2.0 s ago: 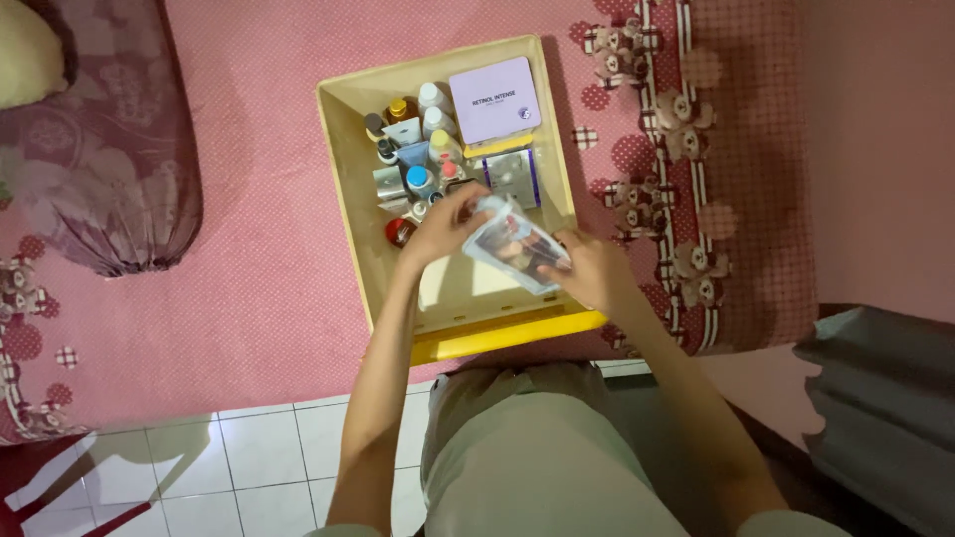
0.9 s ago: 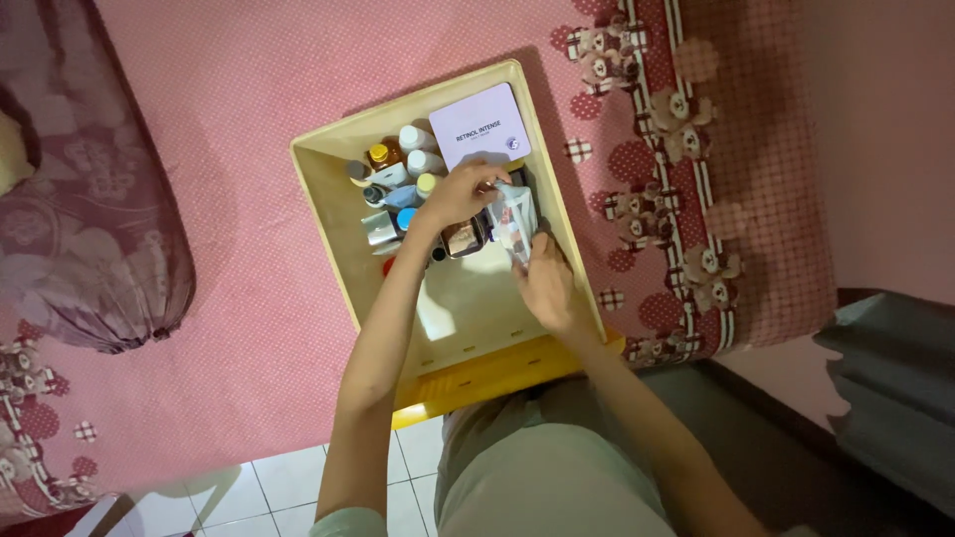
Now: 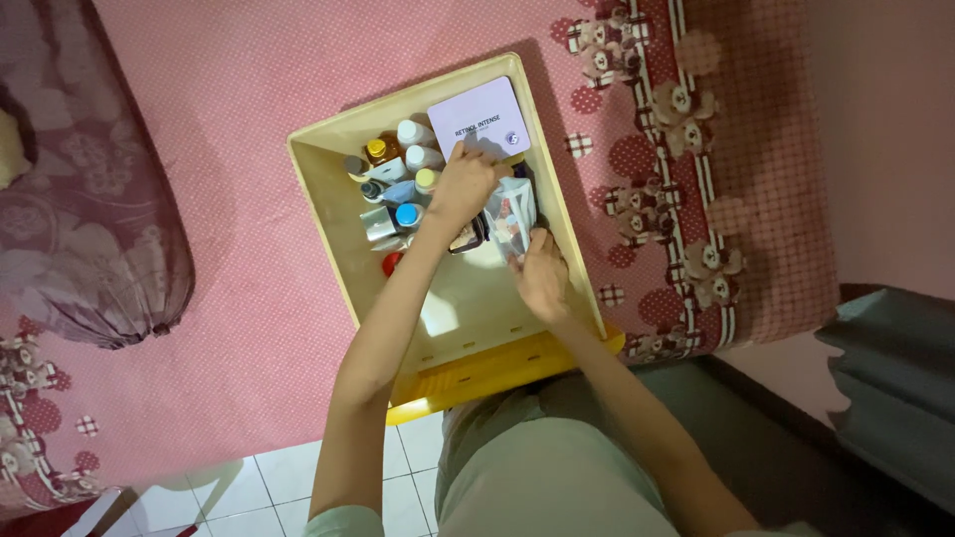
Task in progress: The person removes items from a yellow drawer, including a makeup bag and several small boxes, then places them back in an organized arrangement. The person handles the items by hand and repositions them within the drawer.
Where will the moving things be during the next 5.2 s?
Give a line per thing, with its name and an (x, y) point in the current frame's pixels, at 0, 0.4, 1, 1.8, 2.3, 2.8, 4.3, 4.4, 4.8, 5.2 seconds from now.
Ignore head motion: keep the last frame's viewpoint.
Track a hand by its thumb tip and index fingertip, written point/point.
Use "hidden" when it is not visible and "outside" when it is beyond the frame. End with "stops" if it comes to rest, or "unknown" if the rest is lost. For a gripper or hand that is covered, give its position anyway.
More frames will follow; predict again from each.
clear gray makeup pouch: (512, 218) (517, 230) (510, 287) (484, 304) (491, 307) (490, 311) (490, 315) (489, 315) (480, 312) (499, 309)
left hand: (497, 184)/(499, 177) (504, 194)/(495, 193) (463, 283)/(465, 267) (443, 322)/(439, 311) (457, 325)/(445, 303) (467, 336)/(461, 300) (468, 332)/(449, 316) (466, 333)/(446, 318) (461, 329)/(450, 300) (480, 320)/(473, 285)
right hand: (510, 259)/(532, 239) (520, 273)/(539, 255) (535, 317)/(537, 288) (514, 302)/(511, 283) (517, 306)/(513, 287) (522, 330)/(512, 293) (521, 324)/(518, 286) (519, 322)/(517, 292) (501, 330)/(501, 301) (520, 325)/(522, 306)

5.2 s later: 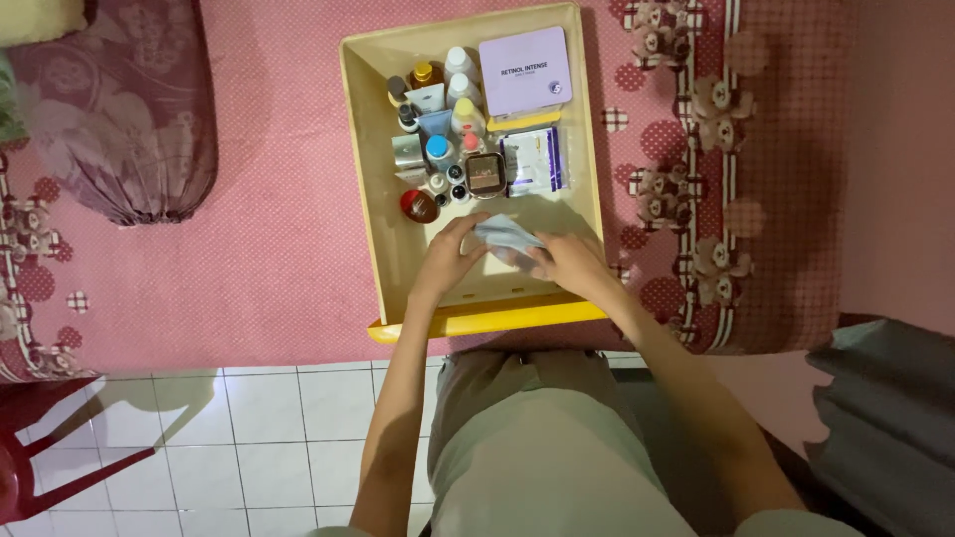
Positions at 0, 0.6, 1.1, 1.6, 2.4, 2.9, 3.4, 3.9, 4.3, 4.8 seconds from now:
clear gray makeup pouch: (509, 242) (540, 237) (540, 234) (553, 237) (556, 250) (548, 247) (549, 242) (548, 243) (548, 243) (541, 238)
left hand: (488, 249)/(489, 212) (505, 234)/(497, 221) (513, 233)/(505, 215) (529, 220)/(511, 220) (522, 208)/(528, 229) (518, 206)/(512, 225) (539, 222)/(514, 221) (542, 232)/(506, 217) (537, 240)/(503, 211) (518, 267)/(512, 225)
right hand: (528, 260)/(531, 246) (548, 239)/(557, 247) (552, 225)/(547, 184) (557, 208)/(542, 185) (554, 227)/(533, 212) (550, 214)/(531, 210) (558, 214)/(552, 201) (553, 210)/(550, 200) (543, 219)/(535, 198) (553, 245)/(545, 204)

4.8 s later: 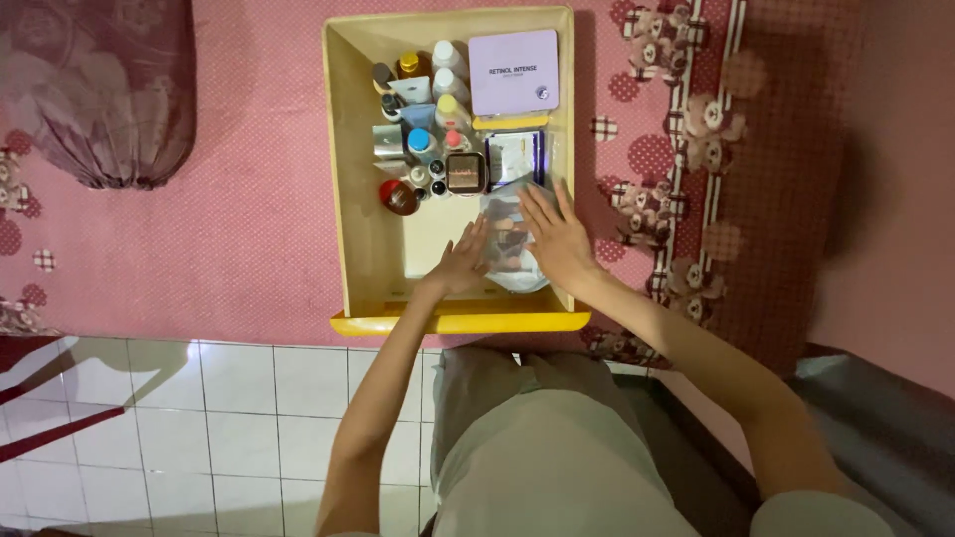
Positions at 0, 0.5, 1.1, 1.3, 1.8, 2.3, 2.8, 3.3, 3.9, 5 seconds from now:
clear gray makeup pouch: (515, 239) (513, 240) (515, 239) (515, 241) (511, 237) (520, 244) (514, 247) (516, 238) (516, 241) (452, 258)
left hand: (491, 265)/(489, 222) (508, 269)/(503, 230) (510, 270)/(507, 230) (508, 267)/(503, 233) (506, 274)/(500, 251) (506, 273)/(498, 248) (450, 228)/(459, 220) (480, 211)/(491, 192) (509, 206)/(548, 186) (417, 268)/(415, 247)
right hand: (524, 247)/(520, 204) (524, 251)/(519, 209) (525, 262)/(519, 229) (523, 265)/(518, 231) (518, 271)/(515, 242) (524, 261)/(516, 234) (527, 222)/(522, 202) (538, 263)/(546, 245) (520, 279)/(557, 247) (495, 258)/(483, 253)

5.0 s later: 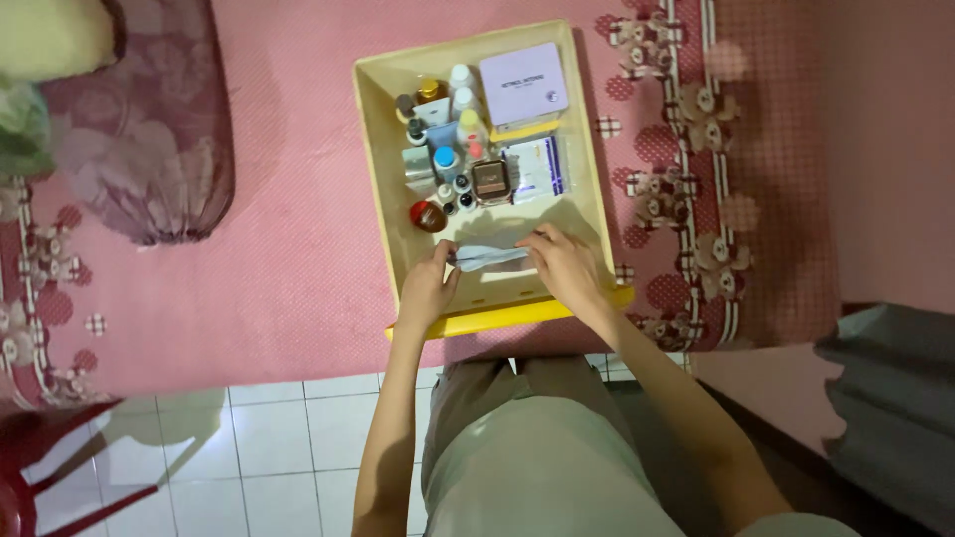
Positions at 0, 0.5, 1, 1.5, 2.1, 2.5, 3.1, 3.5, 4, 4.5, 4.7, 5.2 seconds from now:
clear gray makeup pouch: (491, 258) (488, 252) (492, 252) (463, 251) (436, 261) (430, 261) (460, 266) (492, 272) (490, 268) (477, 258) (478, 255) (483, 250)
left hand: (458, 272)/(456, 252) (449, 269)/(447, 248) (454, 280)/(451, 245) (435, 292)/(416, 282) (425, 308)/(399, 305) (425, 305)/(390, 297) (497, 252)/(486, 247) (514, 244)/(500, 230) (520, 279)/(500, 272) (512, 303)/(480, 278) (488, 304)/(464, 277) (483, 317)/(445, 273)
right hand: (532, 251)/(521, 249) (518, 248)/(508, 246) (515, 262)/(514, 230) (480, 235)/(457, 214) (434, 236)/(405, 230) (422, 244)/(397, 226) (512, 217)/(508, 197) (545, 242)/(533, 224) (539, 246)/(515, 240) (513, 258)/(498, 240) (508, 255)/(499, 239) (520, 247)/(514, 232)

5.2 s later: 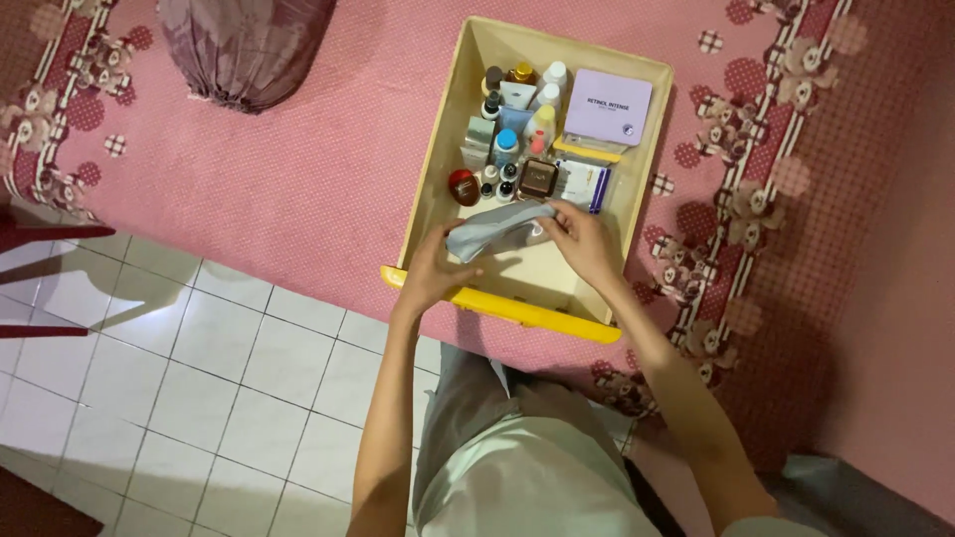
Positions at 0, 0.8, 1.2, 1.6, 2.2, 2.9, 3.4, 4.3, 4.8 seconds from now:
clear gray makeup pouch: (498, 233) (358, 186) (306, 195) (314, 201) (330, 199) (345, 220) stops
stack of white and purple sachets: (580, 185) (580, 185) (580, 185) (580, 185) (580, 185) (580, 185) (580, 185) (589, 228) (593, 227)
left hand: (483, 275)/(465, 220) (314, 201)/(303, 182) (252, 191)/(254, 186) (258, 181)/(262, 182) (286, 194)/(264, 185) (329, 174)/(323, 163) (554, 224)/(559, 226) (569, 247)/(567, 250) (577, 250)/(573, 253)
right hand: (543, 225)/(542, 211) (356, 144)/(363, 136) (293, 183)/(285, 136) (299, 169)/(305, 148) (325, 159)/(323, 143) (451, 168)/(447, 146) (611, 245)/(616, 237) (586, 280)/(587, 275) (603, 248)/(598, 253)

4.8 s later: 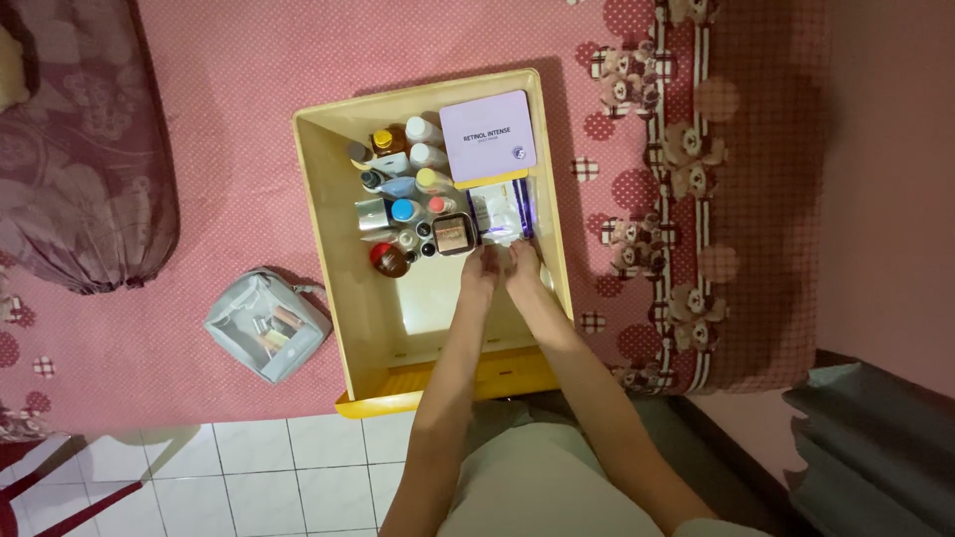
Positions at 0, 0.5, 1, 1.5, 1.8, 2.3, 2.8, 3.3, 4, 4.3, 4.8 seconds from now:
stack of white and purple sachets: (500, 212) (501, 209) (498, 209) (502, 221) (501, 236) (491, 268) (400, 300) (224, 314) (188, 230) (220, 216) (221, 209)
left hand: (493, 242)/(494, 243) (497, 246)/(496, 247) (499, 249)/(497, 249) (499, 251)/(496, 251) (496, 252)/(494, 251) (481, 270)/(479, 269) (385, 324)/(363, 303) (191, 350)/(168, 331) (153, 252)/(137, 241) (192, 230)/(180, 223) (183, 233)/(166, 218)
right hand: (515, 234)/(515, 237) (517, 233)/(516, 240) (513, 230)/(509, 238) (519, 237)/(512, 252) (513, 249)/(520, 245) (507, 291)/(515, 290) (421, 342)/(430, 337) (227, 344)/(246, 305) (204, 236)/(204, 215) (235, 221)/(232, 202) (245, 218)/(247, 195)

